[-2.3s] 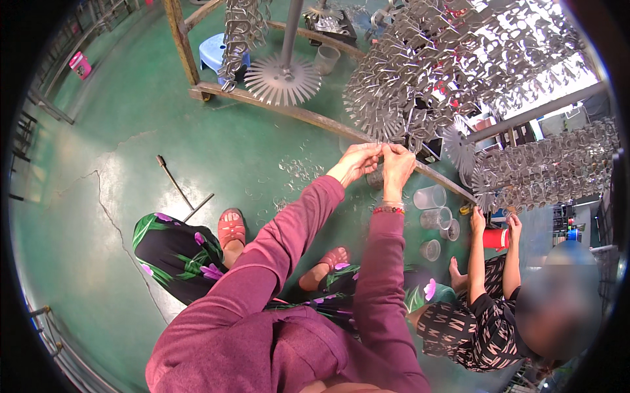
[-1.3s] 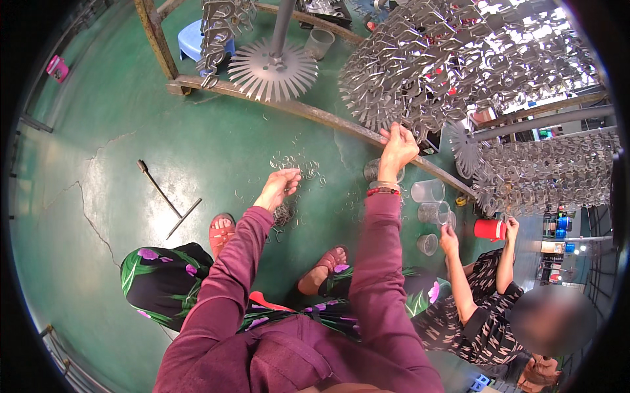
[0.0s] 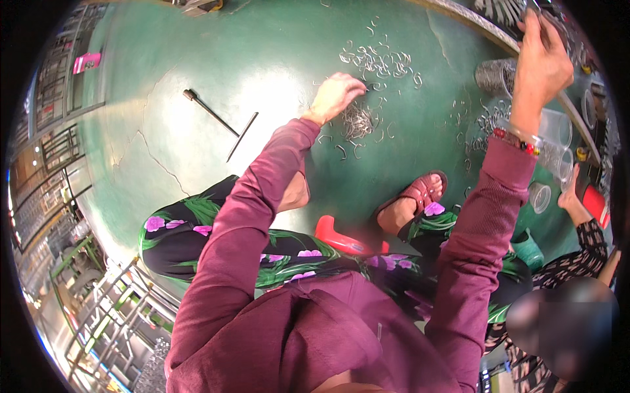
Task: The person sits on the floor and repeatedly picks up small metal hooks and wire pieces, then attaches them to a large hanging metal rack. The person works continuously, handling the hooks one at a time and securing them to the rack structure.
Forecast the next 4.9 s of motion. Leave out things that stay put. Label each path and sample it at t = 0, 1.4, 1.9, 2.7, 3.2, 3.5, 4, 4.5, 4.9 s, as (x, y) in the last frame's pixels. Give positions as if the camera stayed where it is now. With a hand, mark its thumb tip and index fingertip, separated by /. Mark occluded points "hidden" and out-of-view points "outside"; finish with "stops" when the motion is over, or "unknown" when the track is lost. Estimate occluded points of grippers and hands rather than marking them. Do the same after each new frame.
small wire hook: (365, 88) (507, 52) (498, 68) hidden hidden hidden hidden hidden hidden
left hand: (362, 94)/(360, 90) (503, 50)/(504, 48) (494, 69)/(496, 66) (463, 6)/(462, 1) (472, 0)/(473, 6) (473, 8)/(475, 13) (472, 13)/(474, 18) (472, 21)/(475, 26) (470, 19)/(474, 24)
right hand: (528, 12)/(533, 15) (523, 54)/(522, 53) (517, 72)/(516, 67) (510, 24)/(517, 33) (508, 13)/(516, 18) (523, 43)/(528, 50) (509, 27)/(518, 41) (505, 32)/(511, 28) (495, 22)/(504, 28)

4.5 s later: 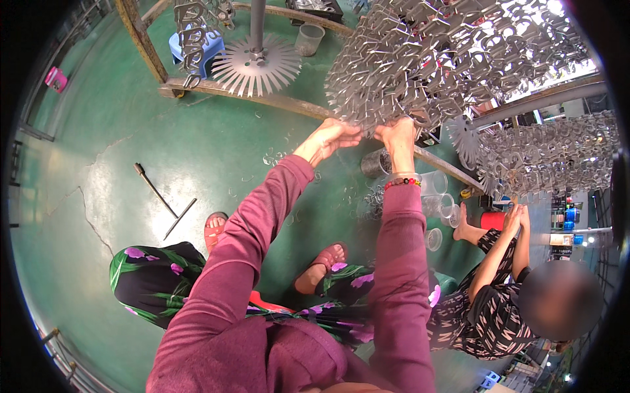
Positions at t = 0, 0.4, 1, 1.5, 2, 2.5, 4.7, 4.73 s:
hanging rack loaded with metal parts: (413, 49) (417, 54) (423, 27) (436, 26) (434, 11) outside (435, 23) (440, 21)
chain of linked metal buckles: (453, 71) (449, 75) (426, 47) (429, 45) (455, 30) (457, 18) (423, 36) (426, 34)
left hand: (358, 127)/(360, 130) (356, 126)/(358, 129) (346, 127)/(348, 121) (340, 127)/(340, 110) (336, 111)/(338, 105) (334, 111)/(336, 106) (303, 95)/(321, 98) (304, 95)/(321, 98)
right hand: (379, 129)/(384, 125) (372, 124)/(378, 126) (373, 122)/(374, 131) (376, 127)/(381, 126) (413, 97)/(419, 99) (410, 93)/(410, 101) (384, 119)/(396, 121) (384, 120)/(396, 120)

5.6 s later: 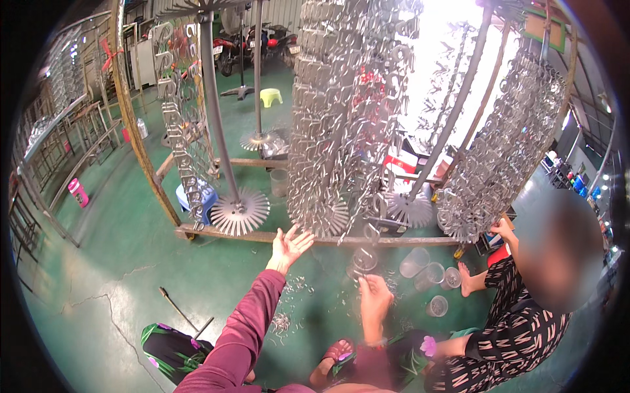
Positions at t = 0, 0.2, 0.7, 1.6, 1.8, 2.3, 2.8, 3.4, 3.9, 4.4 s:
hanging rack loaded with metal parts: (340, 103) (355, 86) stops
chain of linked metal buckles: (384, 138) (390, 128) (374, 109) (362, 105) (374, 97) (375, 97) (378, 97) (374, 118) (372, 153) (373, 157)
left hand: (277, 227)/(297, 224) (276, 228)/(295, 226) (331, 165)/(317, 168) (370, 63)/(356, 63) (385, 62)/(369, 63) (382, 61)/(368, 62) (381, 64)/(364, 62) (394, 65)/(375, 58) (385, 42)/(382, 44) (402, 44)/(404, 39)
right hand: (361, 278)/(365, 277) (371, 283)/(375, 281) (341, 270)/(345, 270) (392, 180)/(388, 170) (417, 65)/(408, 50) (397, 63)/(394, 57) (403, 66)/(402, 60) (420, 69)/(419, 60) (342, 255)/(343, 247) (346, 233)/(349, 225)

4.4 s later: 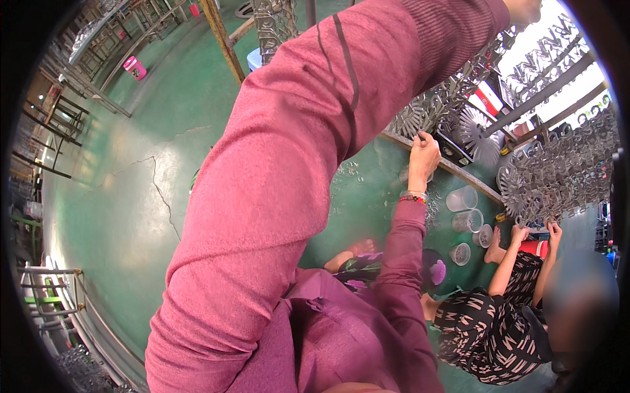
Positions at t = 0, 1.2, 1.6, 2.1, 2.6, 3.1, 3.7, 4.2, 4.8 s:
chain of linked metal buckles: (468, 79) (452, 54) (449, 58) (458, 69) hidden hidden (451, 72) stops
silver metal buckle: hidden hidden hidden (421, 139) (408, 174) (395, 195) (377, 189) (385, 166) (379, 165)
small wire hook: hidden hidden hidden hidden hidden hidden (301, 204) (387, 167) (386, 153)
right hand: (415, 138)/(421, 132) (414, 126)/(418, 128) (413, 136)/(415, 135) (418, 142)/(421, 142) (412, 180)/(415, 172) (402, 201)/(405, 197) (386, 190)/(387, 184) (390, 175)/(394, 167) (427, 142)/(428, 148)

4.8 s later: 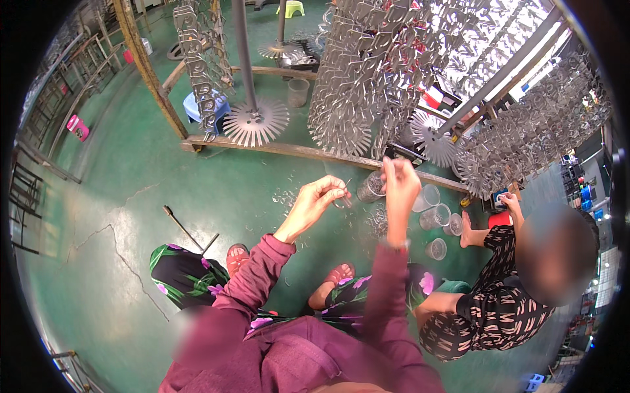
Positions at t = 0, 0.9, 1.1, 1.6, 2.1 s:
chain of linked metal buckles: (408, 79) (410, 88) (412, 91) (405, 91) (411, 74)
silver metal buckle: (343, 197) (371, 165) (372, 164) (367, 164) (366, 142)
small wire hook: (348, 183) (373, 159) (375, 157) hidden hidden
left hand: (343, 191)/(344, 191) (368, 161)/(367, 159) (370, 163)/(369, 161) (360, 160)/(360, 153) (286, 185)/(287, 181)
right hand: (386, 161)/(386, 166) (377, 153)/(381, 150) (380, 153)/(383, 149) (366, 169)/(371, 166) (363, 143)/(366, 143)

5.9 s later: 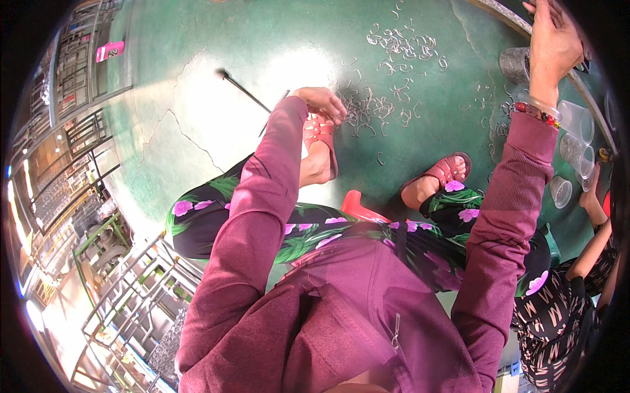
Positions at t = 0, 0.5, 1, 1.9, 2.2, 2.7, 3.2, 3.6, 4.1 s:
small wire hook: hidden hidden hidden hidden (370, 79) (525, 17) (527, 26) (538, 35) hidden
left hand: (335, 117)/(343, 115) (358, 96)/(359, 90) (339, 58)/(344, 52) (331, 103)/(326, 102) (375, 85)/(374, 84) (518, 8)/(519, 11) (524, 21)/(526, 24) (538, 38)/(541, 42) (491, 11)/(486, 3)

